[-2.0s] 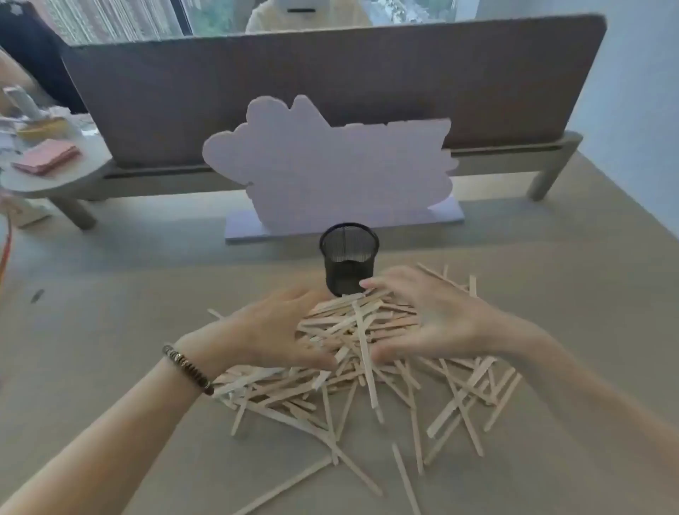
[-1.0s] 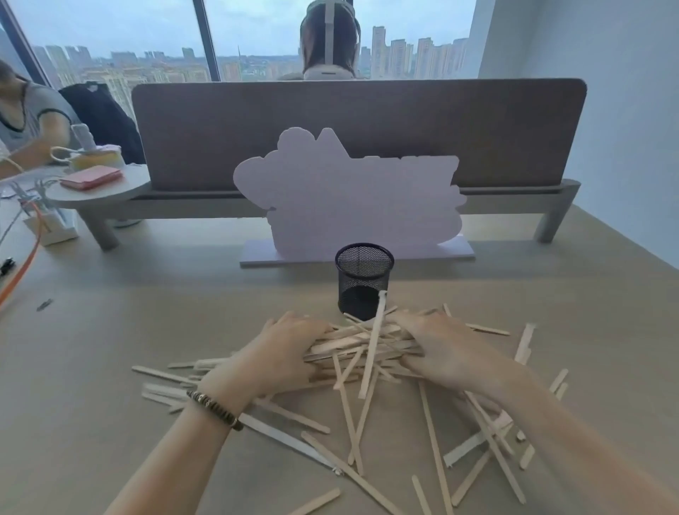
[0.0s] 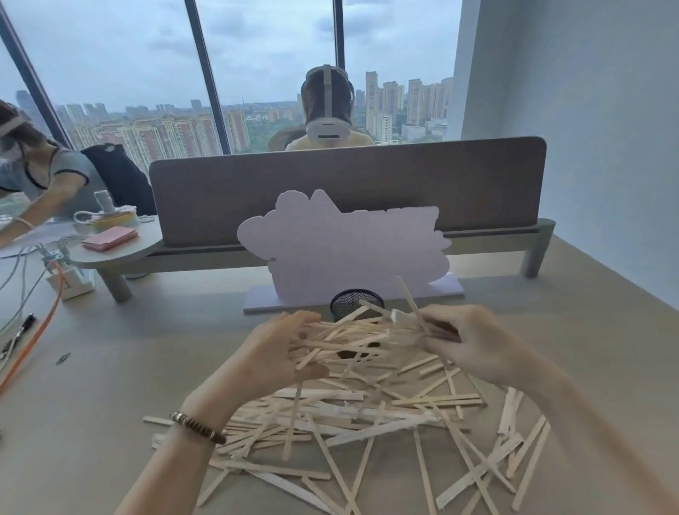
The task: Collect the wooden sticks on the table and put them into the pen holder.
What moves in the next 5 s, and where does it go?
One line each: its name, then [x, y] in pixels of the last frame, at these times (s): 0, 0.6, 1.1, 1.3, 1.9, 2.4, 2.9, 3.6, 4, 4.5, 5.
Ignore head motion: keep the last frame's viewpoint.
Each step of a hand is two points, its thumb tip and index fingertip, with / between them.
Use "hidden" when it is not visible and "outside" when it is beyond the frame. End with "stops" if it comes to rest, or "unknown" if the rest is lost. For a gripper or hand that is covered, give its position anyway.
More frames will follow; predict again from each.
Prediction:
bundle of wooden sticks: [324, 340] [315, 341] [292, 332] [287, 327] [310, 346] [269, 331] [290, 373] [283, 371] [298, 270] [330, 279] [347, 307]
bundle of wooden sticks: [412, 327] [419, 320] [402, 313] [399, 310] [424, 315] [420, 321] [399, 379] [406, 368] [400, 262] [384, 278] [367, 306]
left hand: [330, 371]/[324, 314] [330, 381]/[325, 324] [323, 332]/[302, 329] [311, 327]/[301, 322] [331, 352]/[304, 362] [291, 312]/[280, 354] [318, 345]/[306, 379] [312, 331]/[294, 364] [289, 232]/[317, 248] [330, 244]/[347, 247] [343, 259]/[341, 254]
right hand: [415, 344]/[410, 333] [417, 338]/[415, 336] [398, 323]/[390, 327] [393, 323]/[379, 318] [398, 303]/[396, 330] [397, 304]/[414, 355] [366, 337]/[385, 369] [384, 317]/[404, 362] [414, 217]/[398, 247] [385, 234]/[365, 242] [375, 240]/[375, 245]

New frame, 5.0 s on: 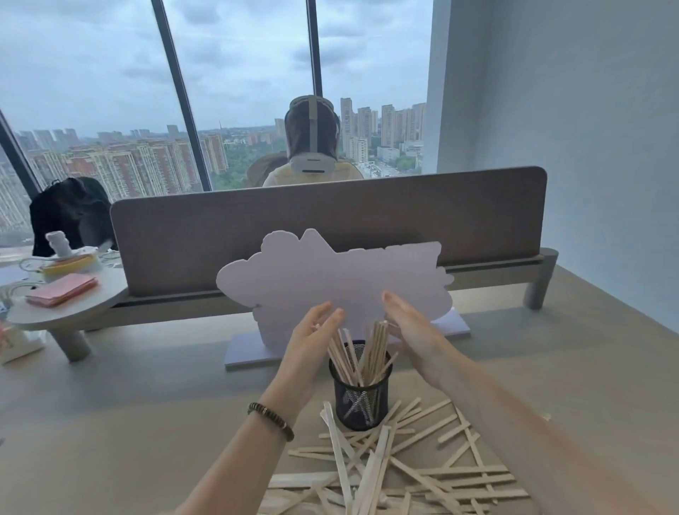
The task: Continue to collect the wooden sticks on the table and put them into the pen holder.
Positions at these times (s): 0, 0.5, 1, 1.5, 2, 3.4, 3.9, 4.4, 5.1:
bundle of wooden sticks: hidden hidden [316, 514] [318, 465] [339, 443] [273, 501] [279, 505] [270, 417] [314, 334]
bundle of wooden sticks: hidden hidden [424, 510] [430, 460] [469, 432] [444, 514] [448, 505] [445, 411] [406, 324]
left hand: [343, 309]/[338, 301] [348, 470]/[339, 423] outside/[322, 484] [297, 481]/[305, 488] [355, 467]/[311, 480] [297, 440]/[301, 479] [306, 441]/[299, 502] [265, 374]/[284, 391] [306, 298]/[319, 299]
right hand: [379, 288]/[375, 289] [403, 478]/[401, 419] outside/[437, 501] [428, 463]/[429, 487] [443, 436]/[459, 463] [414, 438]/outside [435, 428]/[421, 477] [444, 366]/[416, 387] [408, 295]/[393, 299]

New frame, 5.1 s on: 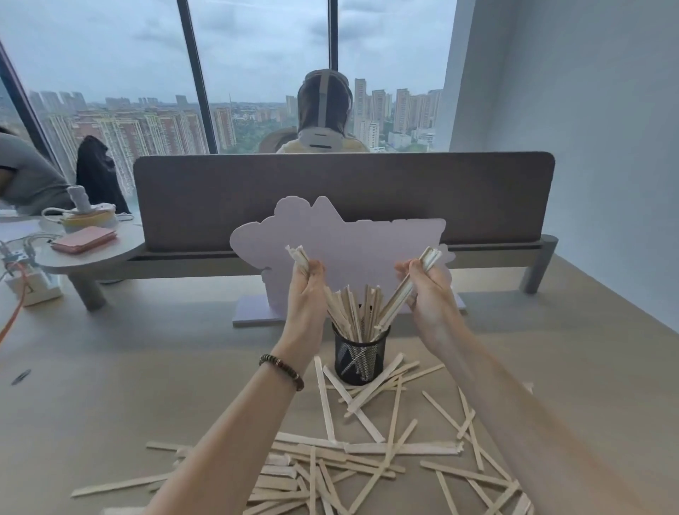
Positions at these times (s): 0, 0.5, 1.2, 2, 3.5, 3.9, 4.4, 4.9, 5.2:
bundle of wooden sticks: [321, 292] [340, 312] [347, 324] hidden hidden hidden hidden hidden hidden
bundle of wooden sticks: [406, 290] [390, 307] [382, 314] hidden hidden hidden hidden hidden hidden
bundle of wooden sticks: hidden hidden hidden hidden [294, 492] [297, 483] [323, 407] [282, 381] [279, 401]
bundle of wooden sticks: hidden hidden hidden hidden [404, 507] [410, 466] [451, 371] [502, 382] [479, 401]
left hand: [316, 259]/[328, 259] [348, 293]/[354, 299] [331, 314]/[325, 275] [308, 479]/[332, 423] [276, 493]/[299, 478] [288, 488]/[297, 474] [313, 416]/[321, 416] [310, 350]/[289, 397] [303, 363]/[283, 411]
right hand: [411, 263]/[396, 266] [391, 282]/[377, 291] [400, 289]/[381, 285] outside/[408, 423] outside/[414, 497] [418, 486]/[410, 476] [447, 364]/[435, 391] [493, 340]/[510, 401] [467, 376]/[483, 446]

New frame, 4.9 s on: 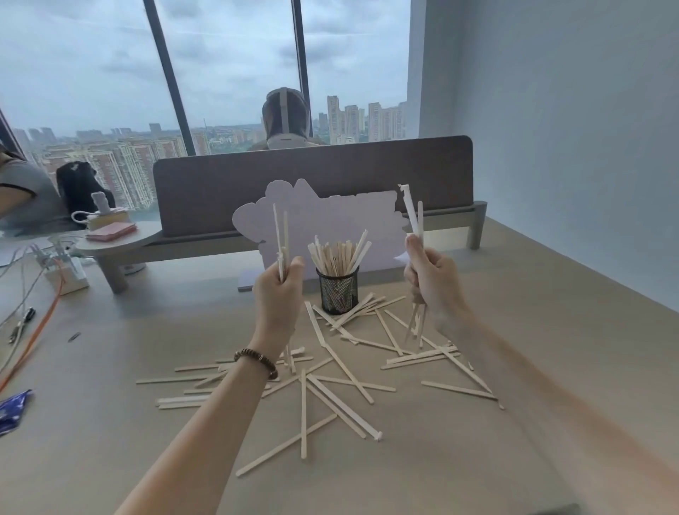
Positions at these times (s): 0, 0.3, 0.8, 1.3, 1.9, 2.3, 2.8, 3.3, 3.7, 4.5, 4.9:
bundle of wooden sticks: [283, 278] [282, 292] [284, 309] [286, 315] [300, 329] [289, 317] [288, 330] [290, 271] [303, 245] [315, 255] [323, 261]
bundle of wooden sticks: [417, 260] [405, 274] [395, 261] [374, 284] [378, 317] [384, 312] [375, 323] [379, 253] [367, 240] [360, 256] [352, 260]
left hand: [299, 260]/[288, 285] [296, 271]/[285, 294] [298, 282]/[297, 305] [302, 288]/[300, 309] [317, 300]/[316, 338] [304, 291]/[300, 311] [300, 308]/[292, 328] [295, 254]/[289, 279] [305, 229]/[301, 245] [323, 243]/[306, 233] [334, 259]/[318, 236]
right hand: [410, 236]/[422, 270] [397, 260]/[409, 299] [386, 246]/[394, 272] [360, 270]/[376, 303] [360, 293]/[379, 325] [373, 281]/[369, 302] [366, 312]/[364, 327] [373, 249]/[372, 256] [364, 231]/[365, 242] [353, 243]/[371, 217] [351, 232]/[349, 231]

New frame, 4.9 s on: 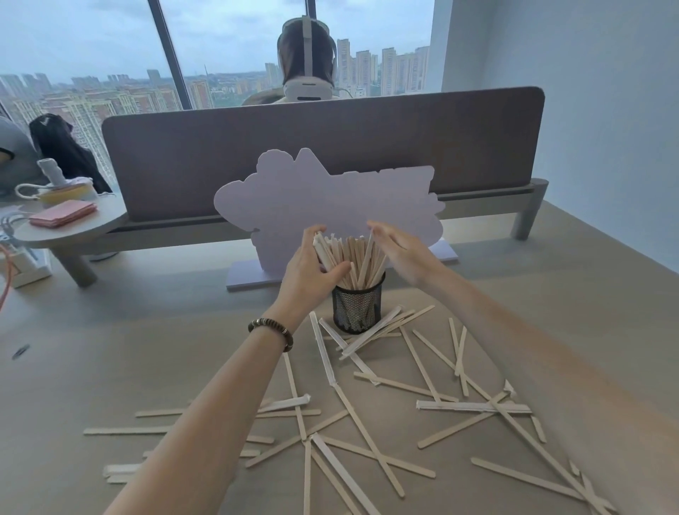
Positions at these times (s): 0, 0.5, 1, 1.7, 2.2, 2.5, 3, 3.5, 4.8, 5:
bundle of wooden sticks: hidden hidden hidden [272, 430] [276, 428] [273, 413] [284, 416] [294, 427] [307, 417] [307, 418]
bundle of wooden sticks: hidden hidden hidden [433, 403] [428, 380] [417, 377] [427, 417] stops
left hand: [348, 263]/[326, 230] [337, 252]/[314, 232] [251, 428]/[275, 356] [267, 437]/[281, 408] [299, 456]/[300, 391] [282, 409]/[289, 380] [294, 441]/[280, 405] [280, 434]/[283, 410] [294, 414]/[295, 399] [300, 417]/[298, 401]
right hand: [372, 229]/[369, 223] [395, 227]/[385, 223] [465, 395]/[452, 345] [435, 431]/[428, 395] [430, 410]/[419, 327] [417, 386]/[419, 347] [435, 430]/[444, 409] [440, 412]/[441, 405] [434, 419]/[417, 397] [432, 413]/[412, 392]

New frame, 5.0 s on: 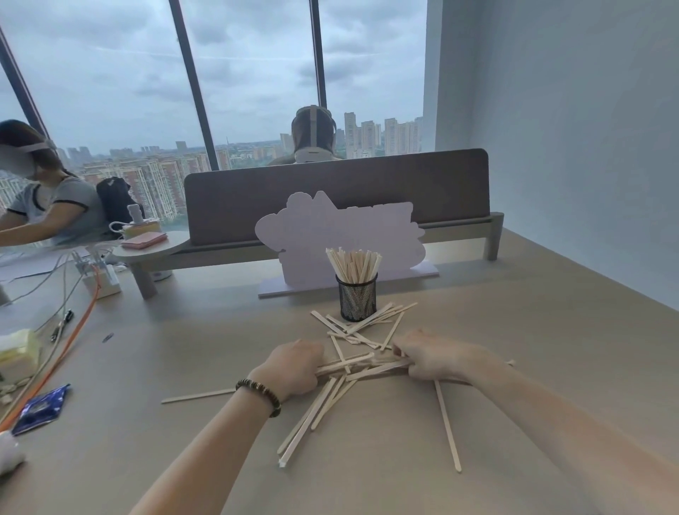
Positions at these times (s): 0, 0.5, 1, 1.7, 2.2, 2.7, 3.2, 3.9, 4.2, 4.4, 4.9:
bundle of wooden sticks: [323, 370] [321, 370] [319, 358] [322, 310] [296, 308] [303, 309] [308, 314] [308, 330] [315, 347] [315, 347] [308, 347]
bundle of wooden sticks: [408, 365] [406, 367] [415, 359] [407, 315] [419, 287] [414, 283] [400, 290] [399, 331] [396, 333] [398, 333] [407, 332]
left hand: [317, 367]/[316, 359] [318, 367]/[315, 362] [320, 359]/[315, 363] [330, 315]/[304, 338] [313, 282]/[306, 320] [322, 281]/[322, 317] [325, 293]/[322, 328] [327, 308]/[313, 336] [330, 309]/[320, 342] [333, 309]/[321, 344] [318, 308]/[319, 343]
right hand: [411, 362]/[398, 352] [408, 370]/[397, 357] [405, 355]/[399, 356] [381, 304]/[409, 326] [398, 252]/[414, 290] [399, 246]/[413, 274] [379, 275]/[394, 300] [377, 286]/[395, 319] [371, 293]/[386, 326] [379, 290]/[386, 326] [391, 297]/[395, 333]

